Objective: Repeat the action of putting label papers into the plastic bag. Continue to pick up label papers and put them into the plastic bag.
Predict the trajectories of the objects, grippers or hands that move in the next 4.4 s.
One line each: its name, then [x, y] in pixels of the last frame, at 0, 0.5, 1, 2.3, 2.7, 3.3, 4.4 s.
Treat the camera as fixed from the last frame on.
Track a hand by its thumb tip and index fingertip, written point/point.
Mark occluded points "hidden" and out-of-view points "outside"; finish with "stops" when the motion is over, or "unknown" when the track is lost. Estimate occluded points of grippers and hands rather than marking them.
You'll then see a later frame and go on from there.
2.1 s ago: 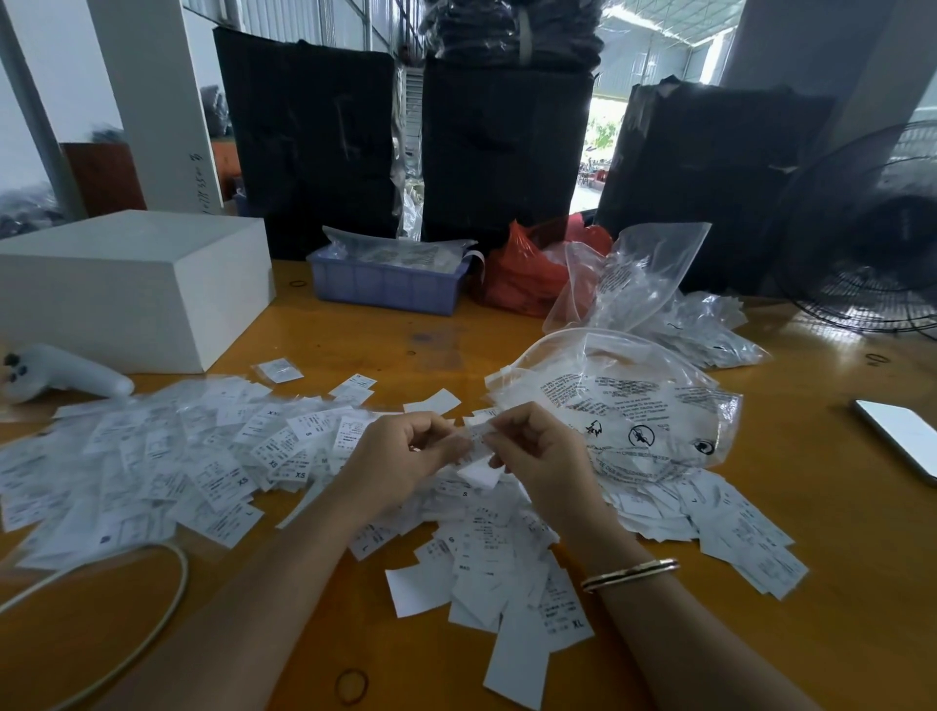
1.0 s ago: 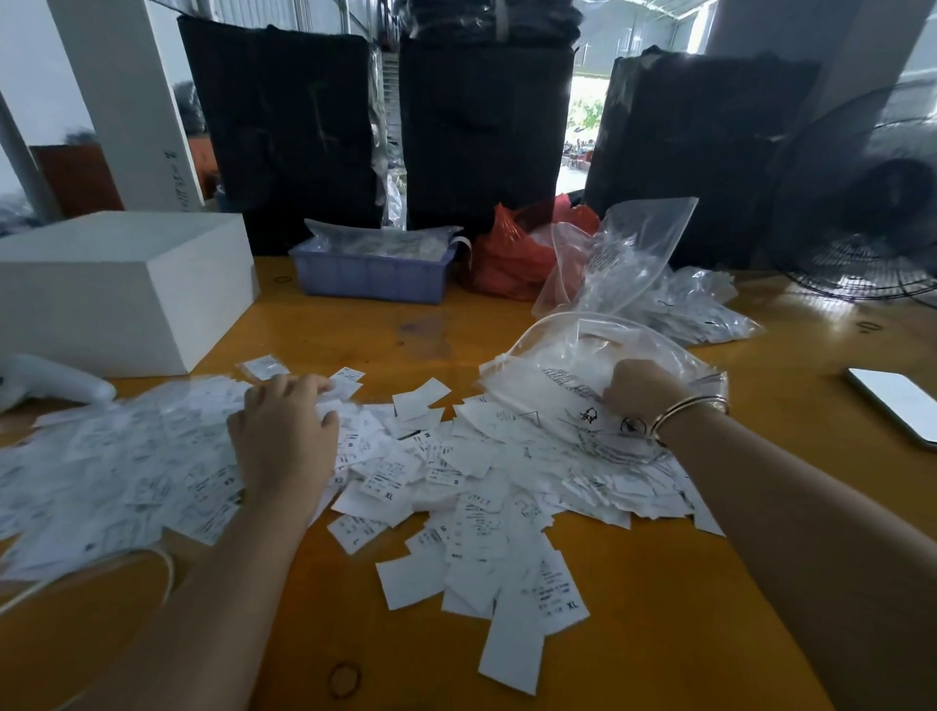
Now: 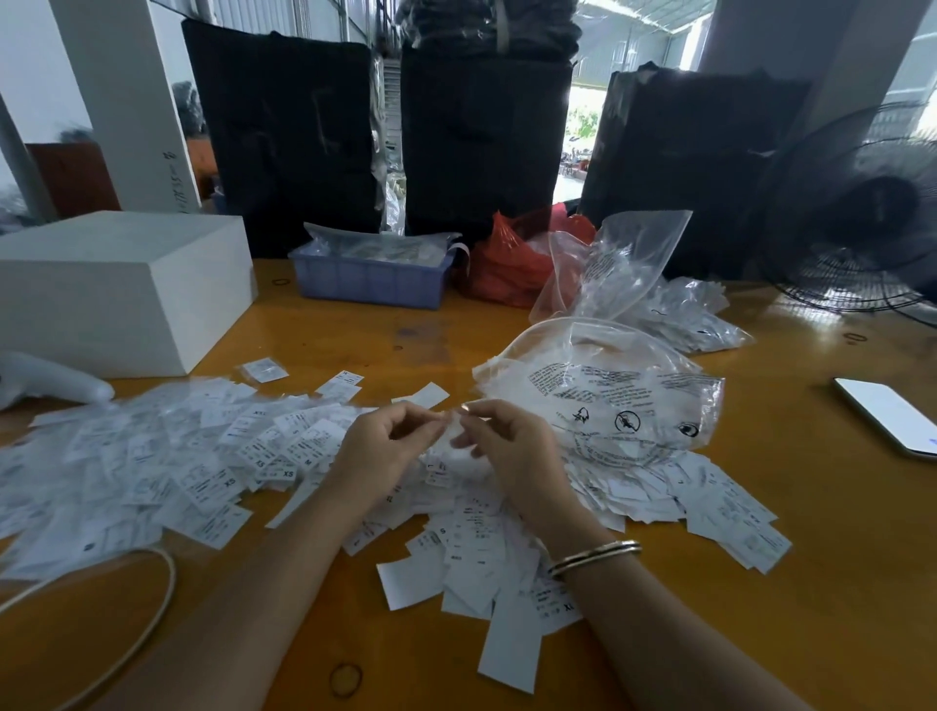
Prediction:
small clear plastic pouch: [452, 427] [424, 424] [436, 436] [444, 441] [452, 437] [455, 436] hidden
white printed label paper: hidden hidden [499, 412] [474, 422] [466, 431] [458, 436] hidden
left hand: [446, 416]/[446, 424] [413, 400]/[418, 396] [443, 420]/[431, 420] [459, 433]/[446, 433] [463, 437]/[455, 436] [448, 420]/[448, 416] [342, 410]/[336, 377]
right hand: [460, 414]/[451, 409] [464, 446]/[463, 455] [508, 408]/[500, 411] [488, 413]/[470, 399] [475, 434]/[453, 410] [479, 428]/[473, 422] [604, 399]/[611, 406]

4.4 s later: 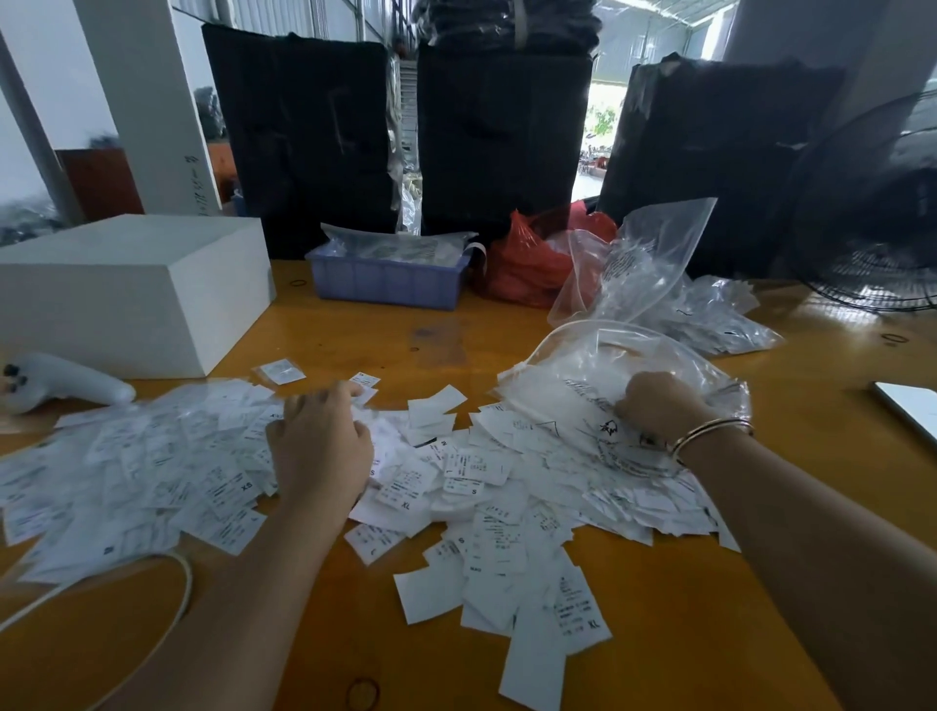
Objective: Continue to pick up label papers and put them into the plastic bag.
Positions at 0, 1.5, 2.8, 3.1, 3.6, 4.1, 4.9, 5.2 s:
small clear plastic pouch: hidden [487, 417] [440, 422] [437, 417] [453, 437] [456, 443] [469, 439] [454, 439]
white printed label paper: hidden hidden hidden hidden [509, 426] [499, 423] [478, 435] [457, 441]
left hand: [358, 413]/[353, 380] [468, 442]/[465, 420] [423, 404]/[444, 396] [432, 394]/[434, 397] [463, 429]/[454, 427] [478, 445]/[466, 437] [479, 426]/[477, 420] [468, 419]/[462, 407]
right hand: [627, 403]/[635, 410] [508, 404]/[506, 379] [484, 458]/[466, 424] [482, 448]/[474, 428] [520, 412]/[511, 387] [501, 419]/[494, 379] [496, 421]/[483, 410] [472, 443]/[452, 413]

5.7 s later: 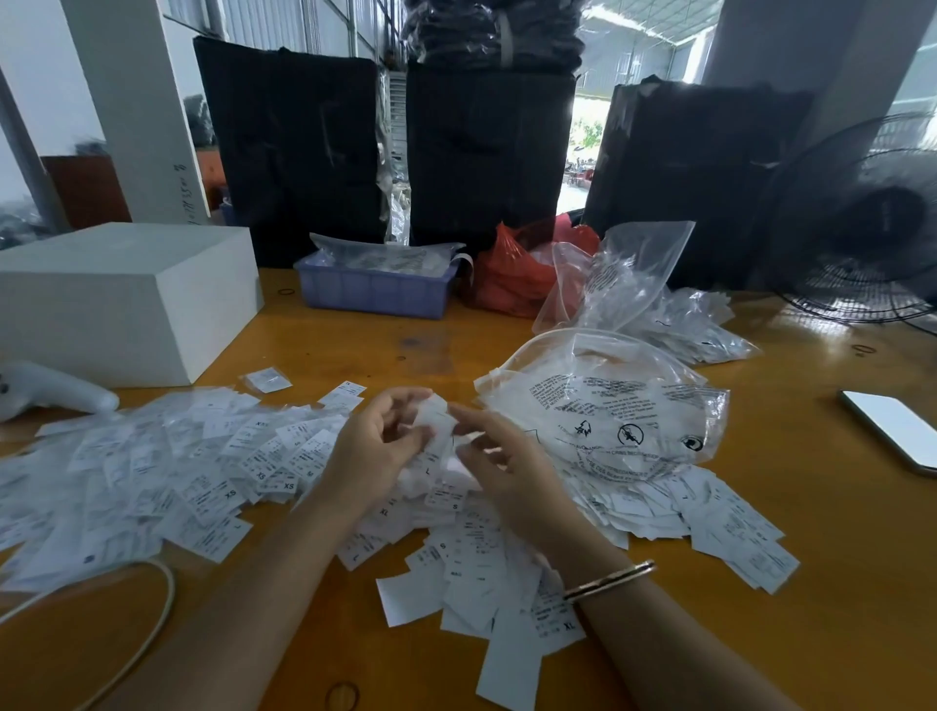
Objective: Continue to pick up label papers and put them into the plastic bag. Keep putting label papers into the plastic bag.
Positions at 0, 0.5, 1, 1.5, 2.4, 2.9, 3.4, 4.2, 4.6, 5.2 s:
small clear plastic pouch: hidden hidden [573, 341] [452, 431] [447, 446] [454, 447] [455, 446] [457, 447] [451, 450] [454, 456]
white printed label paper: hidden hidden hidden hidden [499, 420] [512, 419] [507, 421] [467, 446] [454, 450] [454, 459]
left hand: [436, 424]/[434, 393] [357, 429]/[348, 373] [433, 418]/[442, 394] [446, 424]/[457, 433] [451, 431]/[448, 430] [467, 444]/[461, 431] [466, 442]/[462, 428] [458, 435]/[455, 422] [460, 437]/[457, 420] [449, 439]/[457, 412]
right hand: [458, 443]/[439, 405] [617, 407]/[621, 409] [570, 354]/[558, 375] [455, 453]/[448, 458] [498, 434]/[507, 399] [496, 426]/[502, 415] [494, 427]/[507, 420] [486, 435]/[487, 425] [465, 452]/[459, 447] [478, 444]/[457, 427]

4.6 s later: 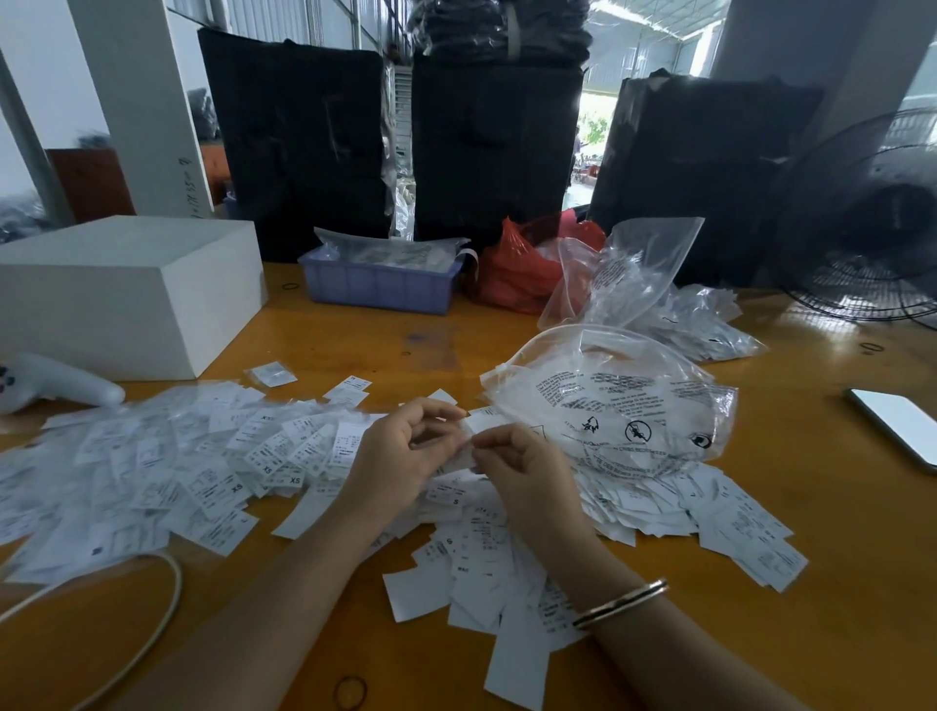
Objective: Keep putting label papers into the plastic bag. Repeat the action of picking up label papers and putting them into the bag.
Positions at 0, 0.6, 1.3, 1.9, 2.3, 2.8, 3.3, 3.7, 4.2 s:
small clear plastic pouch: hidden hidden hidden [465, 430] [458, 444] [434, 435] [429, 434] [442, 446] [452, 446]
white printed label paper: hidden hidden hidden hidden hidden hidden [464, 477] [511, 405] [494, 419]
left hand: [467, 432]/[464, 415] [456, 434]/[464, 407] [373, 416]/[393, 393] [456, 421]/[468, 388] [443, 444]/[478, 428] [428, 408]/[433, 426] [431, 401]/[428, 407] [462, 430]/[448, 432] [474, 446]/[462, 436]
right hand: [472, 448]/[466, 442] [484, 439]/[464, 422] [613, 401]/[610, 404] [474, 403]/[464, 443] [471, 414]/[454, 456] [477, 489]/[438, 461] [490, 468]/[445, 464] [523, 413]/[505, 377] [490, 426]/[497, 379]

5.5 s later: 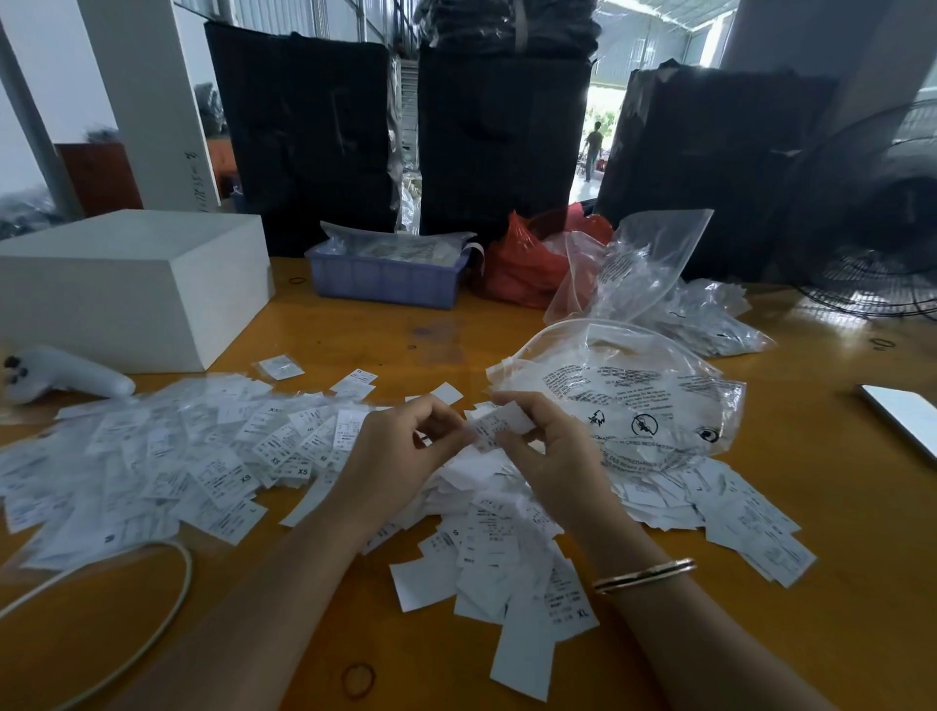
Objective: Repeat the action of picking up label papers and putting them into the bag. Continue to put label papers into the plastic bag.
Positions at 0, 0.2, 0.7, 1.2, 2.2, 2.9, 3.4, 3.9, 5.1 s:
white printed label paper: [501, 425] [490, 432] [468, 434] [454, 434] hidden hidden hidden hidden hidden
small clear plastic pouch: hidden hidden hidden hidden [610, 357] [465, 413] [443, 413] [462, 430] [472, 442]
white printed label paper: hidden hidden hidden hidden hidden hidden hidden [533, 407] [498, 443]
left hand: [476, 431]/[471, 428] [471, 427]/[476, 425] [463, 413]/[468, 415] [453, 413]/[466, 402] [434, 421]/[449, 402] [457, 402]/[465, 408] [436, 396]/[438, 390] [479, 431]/[476, 409] [483, 438]/[487, 416]
right hand: [498, 431]/[484, 398] [494, 435]/[471, 391] [481, 427]/[467, 412] [465, 446]/[450, 401] [620, 361]/[618, 395] [459, 432]/[474, 439] [486, 438]/[474, 444] [509, 422]/[518, 398] [500, 438]/[509, 462]

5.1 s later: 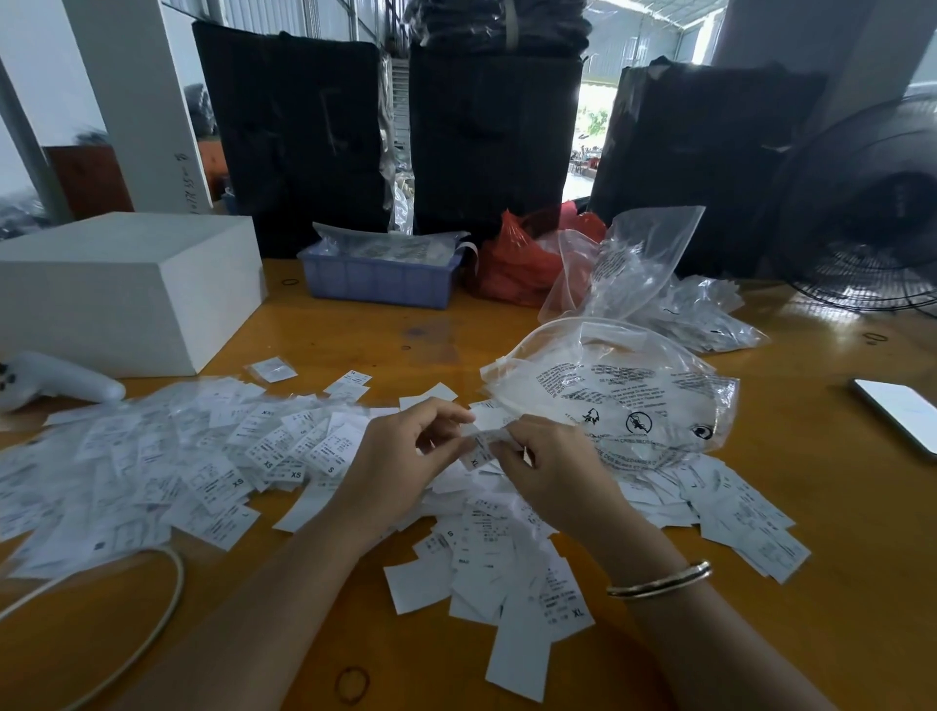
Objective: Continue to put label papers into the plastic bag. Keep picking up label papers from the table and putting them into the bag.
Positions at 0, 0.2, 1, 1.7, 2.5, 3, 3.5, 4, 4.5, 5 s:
small clear plastic pouch: [466, 443] [468, 437] [459, 424] [459, 423] [460, 423] [465, 424] [464, 423] [470, 436] [457, 449] [383, 444]
white printed label paper: [492, 443] [495, 433] [500, 417] [498, 420] [516, 405] [518, 402] [502, 420] [489, 444] [461, 454] [383, 447]
left hand: [477, 438]/[481, 416] [478, 436]/[483, 414] [467, 433]/[469, 399] [463, 431]/[468, 400] [463, 422]/[464, 397] [470, 423]/[473, 402] [464, 423]/[471, 402] [471, 432]/[480, 411] [468, 432]/[475, 407] [382, 407]/[385, 392]
right hand: [494, 437]/[504, 461] [499, 430]/[514, 464] [508, 415]/[521, 451] [509, 419]/[520, 453] [519, 407]/[520, 441] [521, 395]/[518, 431] [511, 413]/[505, 444] [493, 438]/[516, 471] [469, 456]/[457, 459] [605, 395]/[607, 395]

